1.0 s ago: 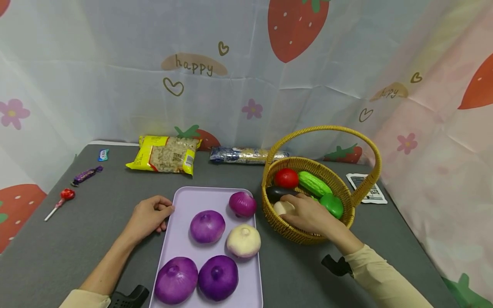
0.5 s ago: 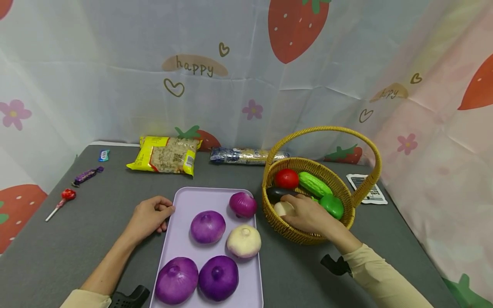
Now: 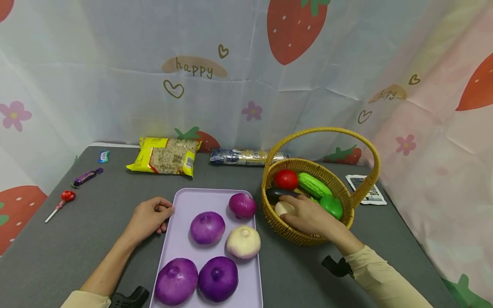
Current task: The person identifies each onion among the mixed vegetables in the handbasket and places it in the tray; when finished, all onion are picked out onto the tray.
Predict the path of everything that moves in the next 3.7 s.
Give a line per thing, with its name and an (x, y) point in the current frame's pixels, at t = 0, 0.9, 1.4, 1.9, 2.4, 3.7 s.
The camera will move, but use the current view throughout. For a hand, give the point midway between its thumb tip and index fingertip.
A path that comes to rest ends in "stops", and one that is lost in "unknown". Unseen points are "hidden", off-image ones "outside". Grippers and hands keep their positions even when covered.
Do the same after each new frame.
small white onion: (286, 210) (290, 201) (275, 189) (225, 189) (206, 195) (204, 202)
right hand: (276, 203) (276, 196) (267, 187) (224, 189) (205, 193) (211, 198)

